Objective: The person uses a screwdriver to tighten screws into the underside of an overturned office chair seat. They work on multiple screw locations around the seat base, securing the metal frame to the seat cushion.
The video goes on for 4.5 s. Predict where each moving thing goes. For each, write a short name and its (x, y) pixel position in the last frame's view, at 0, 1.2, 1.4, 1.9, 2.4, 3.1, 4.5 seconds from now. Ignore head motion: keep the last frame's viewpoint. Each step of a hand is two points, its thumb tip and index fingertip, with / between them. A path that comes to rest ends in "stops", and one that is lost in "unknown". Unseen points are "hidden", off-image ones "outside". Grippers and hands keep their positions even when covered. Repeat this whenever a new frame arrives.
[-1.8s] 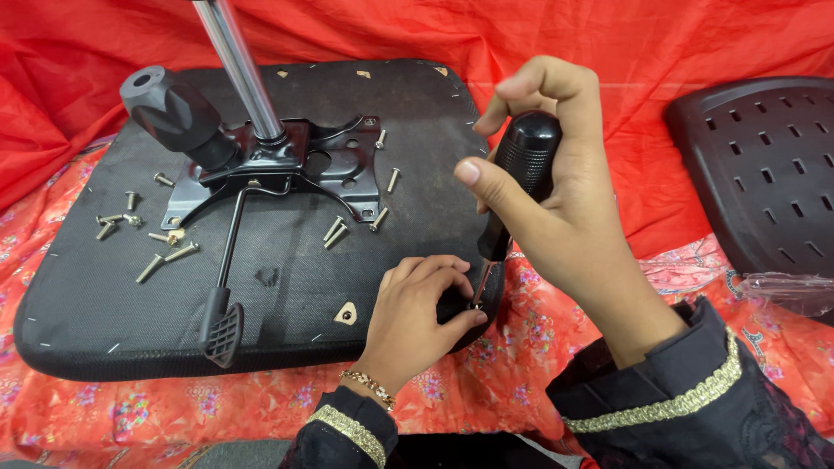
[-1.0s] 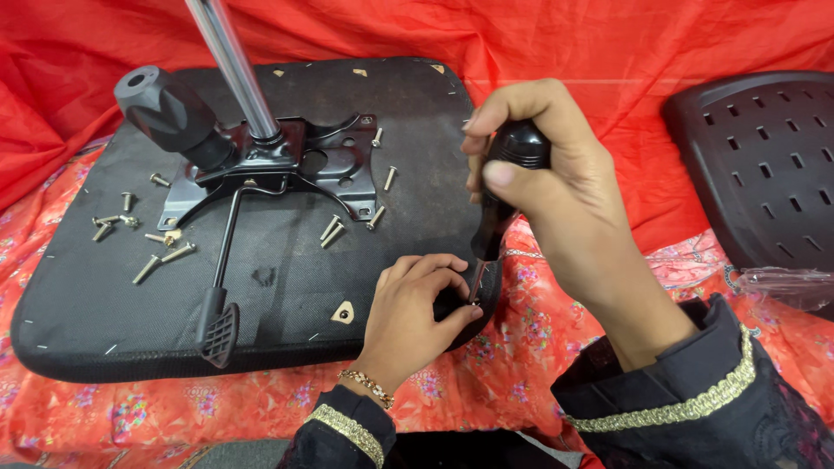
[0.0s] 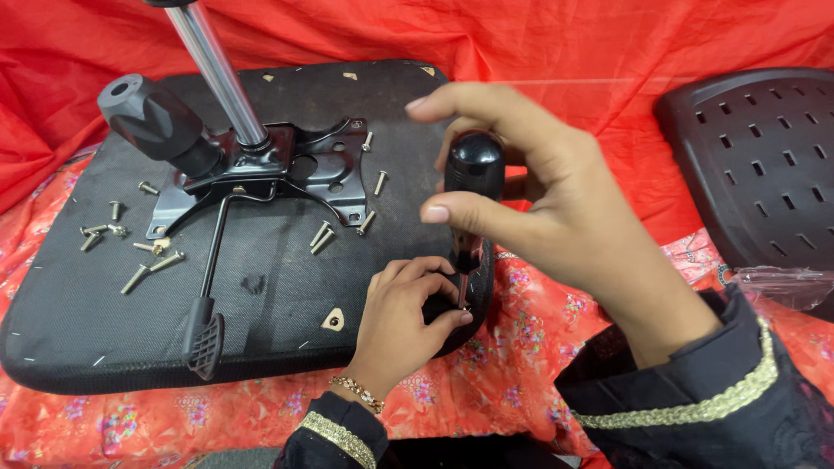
large black-handled screwdriver: (470, 208) (494, 193) (490, 192) (487, 192) (489, 195) stops
left hand: (464, 320)/(453, 304) (505, 227)/(468, 164) (519, 222)/(490, 168) (500, 219)/(482, 173) (504, 234)/(494, 185) (507, 227)/(492, 187) (510, 250)/(474, 196)
right hand: (429, 215)/(425, 123) (491, 161)/(461, 102) (467, 195)/(484, 137) (492, 175)/(480, 106) (508, 192)/(470, 120) (502, 198)/(470, 116) (469, 213)/(472, 142)

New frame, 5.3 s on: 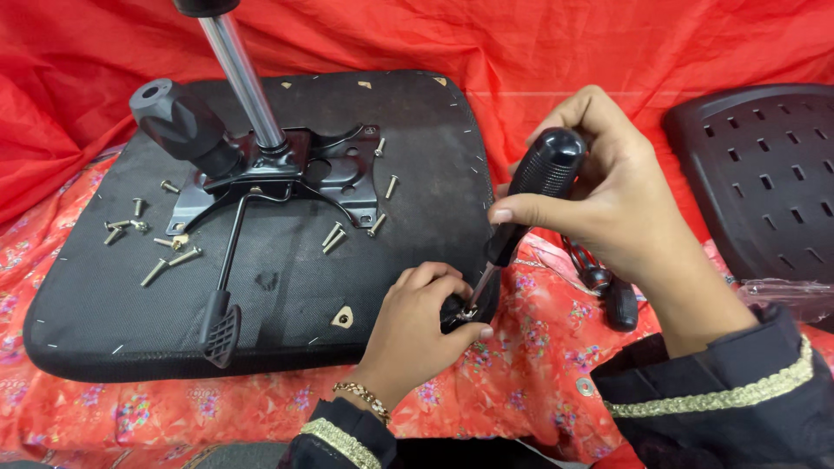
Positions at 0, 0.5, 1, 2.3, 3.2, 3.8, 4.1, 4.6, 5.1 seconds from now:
large black-handled screwdriver: (524, 206) (523, 200) (508, 200) (509, 211) (496, 202) (477, 197) (453, 201) (458, 197) (448, 189)
silver screw: (335, 242) (335, 242) (335, 242) (335, 242) (335, 242) (335, 242) (321, 266) (347, 292) (367, 316)
left hand: (487, 332)/(466, 295) (474, 321)/(465, 306) (469, 322)/(460, 310) (430, 297)/(453, 284) (403, 271)/(413, 263) (318, 270)/(308, 245) (310, 272)/(313, 255) (345, 298)/(343, 291) (361, 324)/(366, 312)
right hand: (498, 206)/(542, 140) (549, 140)/(529, 124) (534, 135)/(504, 100) (499, 191)/(511, 128) (477, 183)/(494, 164) (468, 157)/(476, 162) (445, 168)/(454, 161) (444, 171)/(464, 167) (425, 197)/(445, 163)

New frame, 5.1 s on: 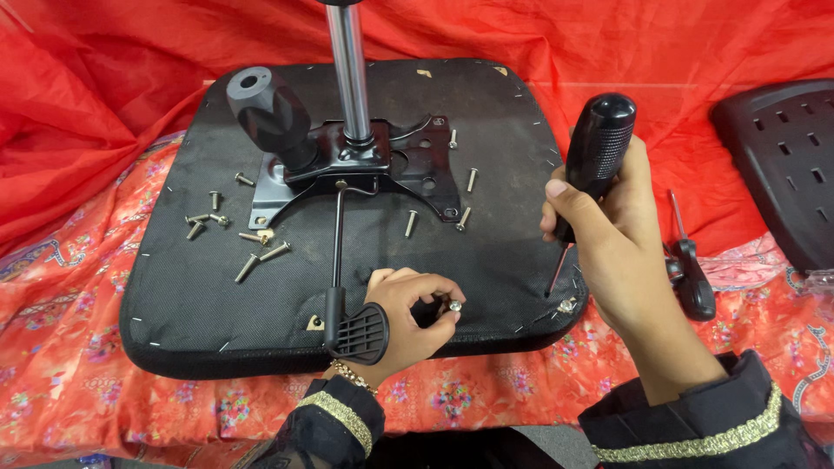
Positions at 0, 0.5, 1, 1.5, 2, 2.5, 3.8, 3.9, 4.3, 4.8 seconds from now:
large black-handled screwdriver: (584, 180) (572, 199) (586, 189) (552, 196) (535, 200) (530, 200) (464, 196) (471, 196) (482, 194) (485, 204)
left hand: (455, 315)/(460, 304) (451, 305)/(458, 298) (450, 312)/(459, 298) (458, 316)/(446, 305) (456, 314)/(449, 300) (456, 317)/(449, 303) (447, 310)/(446, 287) (456, 324)/(448, 303) (456, 316)/(456, 302) (457, 322)/(455, 296)
right hand: (558, 188)/(581, 153) (542, 204)/(553, 158) (570, 212)/(576, 151) (529, 216)/(566, 161) (504, 227)/(547, 158) (504, 230)/(543, 154) (457, 208)/(467, 98) (461, 209)/(486, 114) (470, 207)/(465, 93) (446, 219)/(457, 133)

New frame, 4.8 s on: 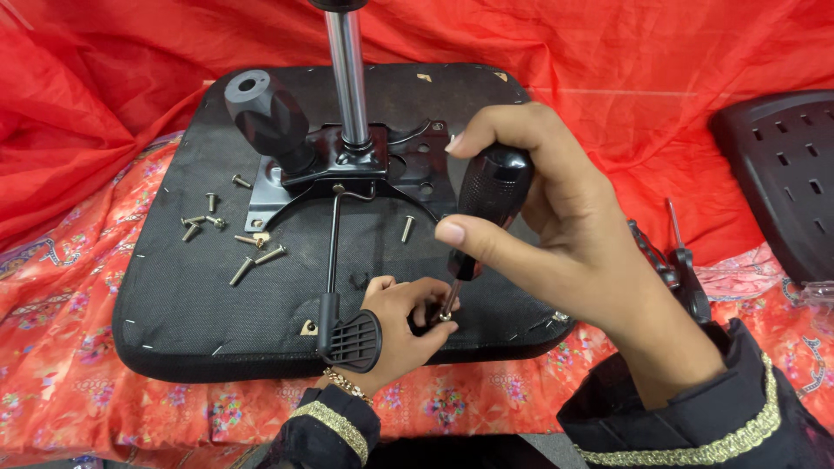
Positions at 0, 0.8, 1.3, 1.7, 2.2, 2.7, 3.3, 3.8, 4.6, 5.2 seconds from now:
large black-handled screwdriver: (482, 215) (450, 210) (447, 210) (467, 208) (469, 212) (467, 223) (457, 217) (460, 224) (468, 200) (471, 215)
left hand: (453, 328)/(451, 302) (451, 324)/(449, 313) (452, 322)/(454, 306) (443, 317)/(449, 277) (455, 322)/(446, 313) (461, 323)/(432, 313) (450, 320)/(454, 307) (452, 324)/(436, 310) (430, 308)/(449, 279) (473, 267)/(449, 177)
right hand: (442, 230)/(454, 142) (439, 232)/(432, 103) (445, 235)/(415, 129) (441, 238)/(427, 121) (424, 230)/(426, 128) (425, 249)/(424, 152) (452, 245)/(418, 139) (406, 245)/(408, 154) (484, 190)/(448, 107) (417, 243)/(458, 173)

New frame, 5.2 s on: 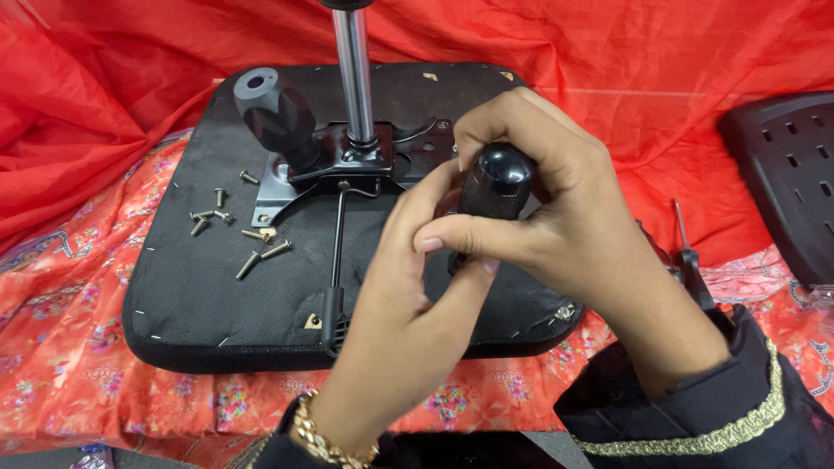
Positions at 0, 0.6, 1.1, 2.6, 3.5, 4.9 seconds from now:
large black-handled screwdriver: (485, 208) (469, 197) (473, 198) (486, 201) stops
left hand: (485, 259)/(464, 171) (473, 235)/(469, 166) (466, 237)/(474, 192) (477, 249)/(468, 196) (486, 257)/(482, 225) (485, 256)/(482, 227)
right hand: (431, 234)/(474, 166) (464, 188)/(479, 135) (458, 204)/(465, 138) (463, 228)/(479, 152) (511, 242)/(485, 147) (499, 234)/(491, 149)

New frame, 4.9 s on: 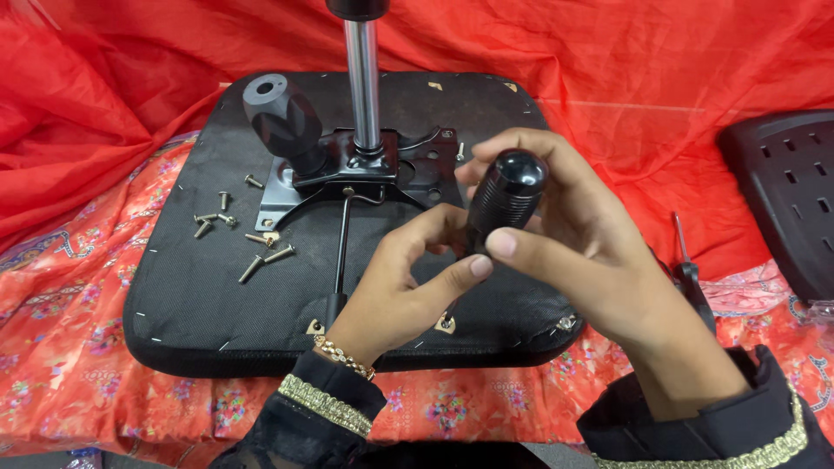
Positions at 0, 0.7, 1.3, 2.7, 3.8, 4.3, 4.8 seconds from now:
left hand: (490, 268)/(486, 239) (487, 271)/(491, 235) (496, 278)/(483, 250) (505, 289)/(494, 257) (503, 272)/(494, 235) (495, 273)/(495, 240) (498, 278)/(493, 248)
right hand: (505, 248)/(497, 164) (484, 234)/(492, 158) (461, 250)/(486, 171) (443, 247)/(487, 184) (458, 243)/(497, 178) (482, 234)/(496, 163) (495, 247)/(501, 164)

